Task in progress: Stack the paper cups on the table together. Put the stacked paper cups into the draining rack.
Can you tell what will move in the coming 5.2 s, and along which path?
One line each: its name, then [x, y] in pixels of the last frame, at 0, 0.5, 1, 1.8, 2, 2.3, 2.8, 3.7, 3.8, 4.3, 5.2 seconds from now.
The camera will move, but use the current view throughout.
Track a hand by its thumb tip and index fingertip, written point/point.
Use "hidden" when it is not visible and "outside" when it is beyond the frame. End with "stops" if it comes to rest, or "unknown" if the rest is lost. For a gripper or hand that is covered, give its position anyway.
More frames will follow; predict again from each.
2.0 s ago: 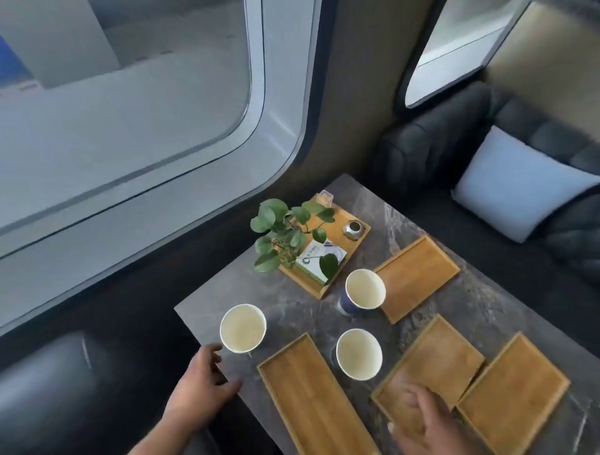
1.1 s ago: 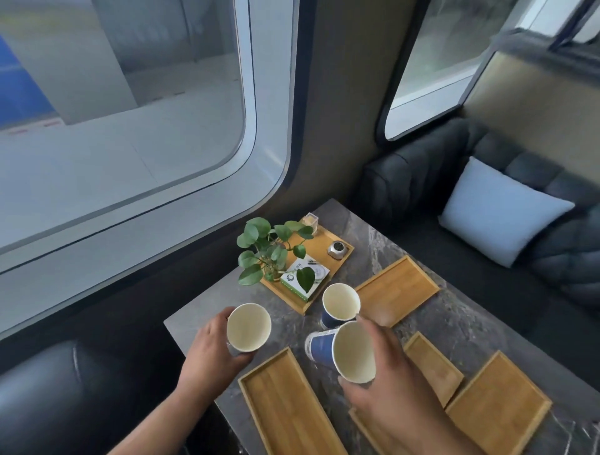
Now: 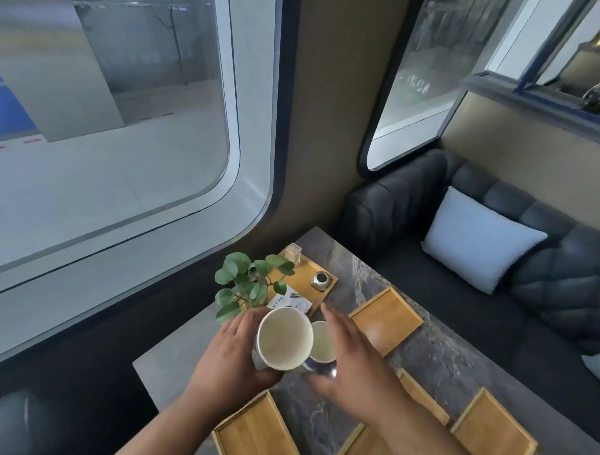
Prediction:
blue and white paper cup: [274, 344] [249, 350] [281, 350] outside outside outside outside outside outside outside outside
blue and white paper cup: [284, 339] [256, 343] [288, 347] outside outside outside outside outside outside outside outside
blue and white paper cup: [322, 345] [314, 344] [364, 328] outside outside outside outside outside outside outside outside
left hand: [289, 374]/[273, 309] [261, 379]/[249, 319] [295, 384]/[277, 321] outside outside outside outside outside outside outside outside
right hand: [303, 373]/[324, 300] [307, 357]/[319, 309] [363, 367]/[397, 297] outside outside outside outside outside outside outside outside

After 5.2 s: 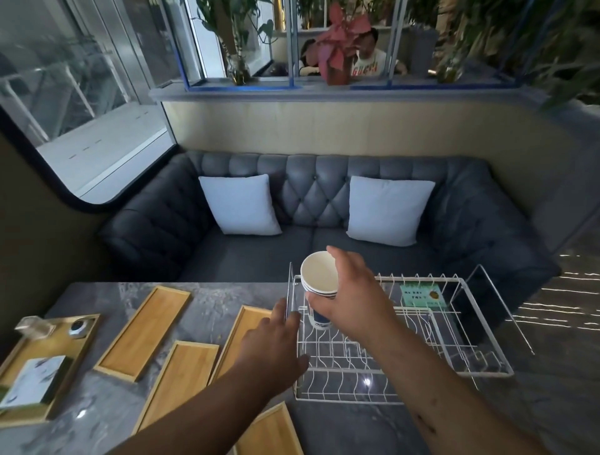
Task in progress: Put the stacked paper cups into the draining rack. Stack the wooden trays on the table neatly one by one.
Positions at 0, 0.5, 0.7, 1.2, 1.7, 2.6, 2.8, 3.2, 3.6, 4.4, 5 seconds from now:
rectangular wooden tray: [268, 436] [268, 436] [268, 436] [268, 436] [268, 436] outside outside outside outside stops
rectangular wooden tray: [178, 387] [178, 387] [178, 387] [178, 387] [178, 387] [178, 387] [178, 387] [178, 387] [178, 387] [168, 393] [137, 403]
left hand: [312, 352]/[298, 309] [312, 345]/[301, 294] [311, 346]/[304, 304] [304, 351]/[300, 315] [243, 416]/[253, 397] outside/[253, 432] outside/[259, 421] outside/[241, 452] outside outside/[127, 451] [86, 433]/[81, 421]
right hand: [308, 295]/[330, 247] [311, 300]/[333, 254] [309, 306]/[336, 253] [350, 333]/[360, 311] [287, 450]/[298, 439] outside outside outside outside outside/[228, 449] [158, 398]/[181, 368]

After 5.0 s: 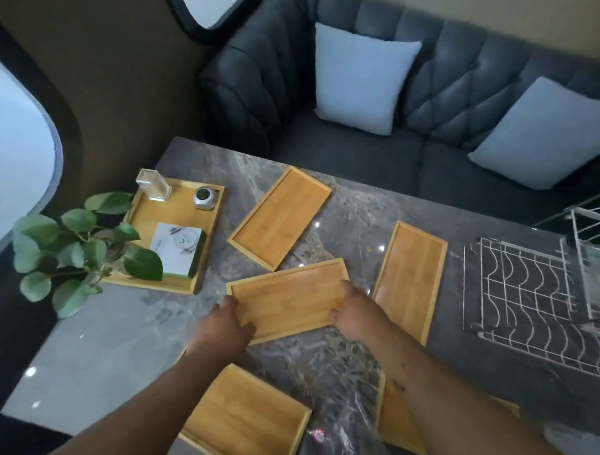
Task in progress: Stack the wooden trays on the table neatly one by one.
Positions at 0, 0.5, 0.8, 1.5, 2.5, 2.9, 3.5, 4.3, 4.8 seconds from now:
rectangular wooden tray: [289, 300] [291, 313] [350, 340] [452, 422] [436, 415] [439, 419] [434, 424] stops
rectangular wooden tray: [410, 281] [410, 281] [410, 281] [410, 281] [410, 281] [410, 281] [402, 291] [321, 303] [356, 326]
left hand: [251, 322]/[235, 305] [234, 307]/[224, 307] [293, 313]/[285, 305] [397, 375]/[388, 377] [383, 377]/[377, 366] [390, 375]/[376, 354] [369, 337]/[362, 321] [280, 302]/[262, 286] [298, 300]/[286, 295]
right hand: [329, 307]/[343, 278] [357, 304]/[359, 295] [429, 355]/[424, 341] outside/[539, 447] outside/[521, 437] outside/[531, 440] [478, 405]/[469, 398] [367, 307]/[378, 291] [432, 332]/[429, 333]

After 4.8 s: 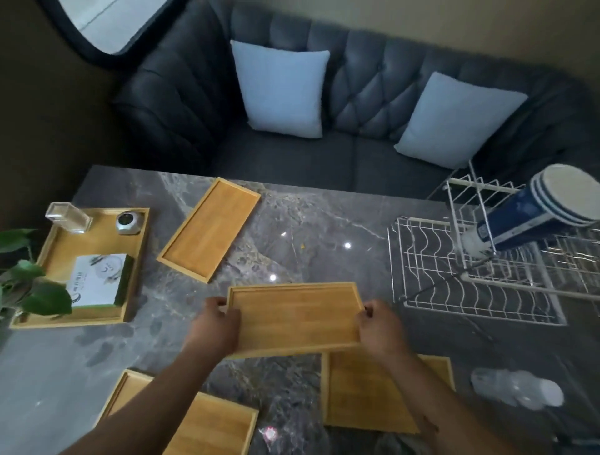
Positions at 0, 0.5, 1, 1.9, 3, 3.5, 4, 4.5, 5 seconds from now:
rectangular wooden tray: [294, 319] [378, 372] [391, 390] [327, 344] [315, 347] stops
rectangular wooden tray: [209, 229] [209, 229] [209, 229] [209, 229] [209, 229] [209, 243] [208, 260] [233, 272] [297, 315]
left hand: [233, 305]/[223, 302] [321, 352]/[313, 363] [340, 359]/[328, 372] [272, 326]/[265, 333] [227, 279]/[209, 265] [205, 300]/[199, 292] [189, 304]/[176, 298] [172, 283]/[163, 287] [231, 303]/[225, 295]
right hand: [361, 310]/[360, 311] [462, 383]/[452, 372] [482, 410]/[470, 398] [399, 369]/[394, 372] [344, 330]/[352, 326] [257, 273]/[265, 269] [248, 249]/[254, 227] [292, 252]/[290, 259] [359, 319]/[357, 318]

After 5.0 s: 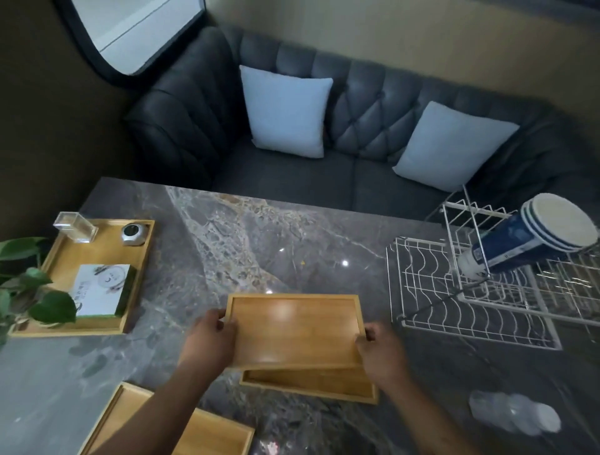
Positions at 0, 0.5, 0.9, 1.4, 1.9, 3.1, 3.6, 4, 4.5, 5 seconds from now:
rectangular wooden tray: [295, 331] [314, 362] [312, 358] [312, 356] [318, 354] [327, 353] [327, 353] [327, 353] [327, 353] hidden
rectangular wooden tray: [167, 427] [167, 427] [167, 427] [167, 427] [167, 427] [167, 427] [142, 444] [124, 426] [149, 402] [290, 359]
left hand: [231, 317]/[225, 309] [251, 340]/[249, 328] [254, 339]/[250, 325] [263, 352]/[258, 348] [273, 349]/[273, 351] [175, 410]/[170, 390] [79, 423]/[84, 410] [55, 420]/[37, 424] [71, 397]/[84, 412] [217, 329]/[224, 325]
right hand: [357, 337]/[355, 336] [383, 372]/[384, 372] [380, 374]/[380, 371] [372, 379]/[371, 375] [373, 372]/[374, 375] [225, 429]/[237, 426] [191, 436]/[219, 440] [175, 406]/[183, 404] [226, 357]/[214, 330] [363, 350]/[356, 337]

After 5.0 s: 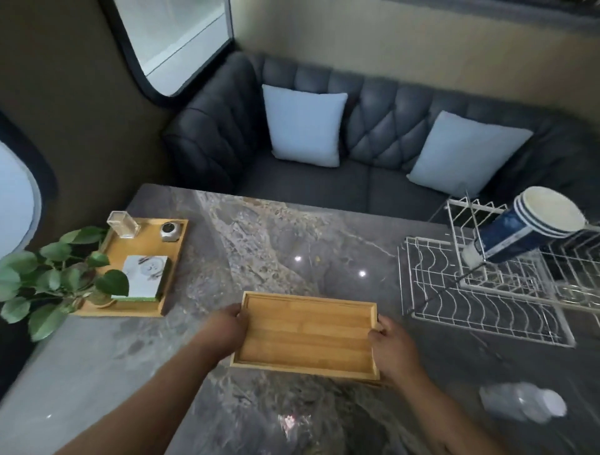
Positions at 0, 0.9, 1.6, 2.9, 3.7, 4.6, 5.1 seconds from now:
rectangular wooden tray: hidden hidden hidden hidden [304, 276] [307, 290] [299, 289]
rectangular wooden tray: hidden hidden hidden hidden [302, 282] [306, 298] [298, 298]
rectangular wooden tray: hidden hidden hidden hidden [301, 290] [305, 308] [298, 307]
rectangular wooden tray: hidden hidden hidden hidden [300, 300] [303, 319] [297, 319]
rectangular wooden tray: [307, 335] [329, 338] [326, 339] [308, 325] [298, 319] [301, 335] [298, 333]
left hand: [243, 308]/[248, 307] [275, 312]/[274, 307] [294, 315]/[288, 320] [275, 302]/[280, 309] [255, 319]/[249, 273] [254, 337]/[248, 275] [255, 322]/[251, 282]
right hand: [373, 331]/[367, 321] [396, 348]/[394, 338] [381, 342]/[385, 349] [358, 328]/[354, 331] [347, 327]/[357, 282] [346, 341]/[362, 289] [340, 340]/[343, 288]

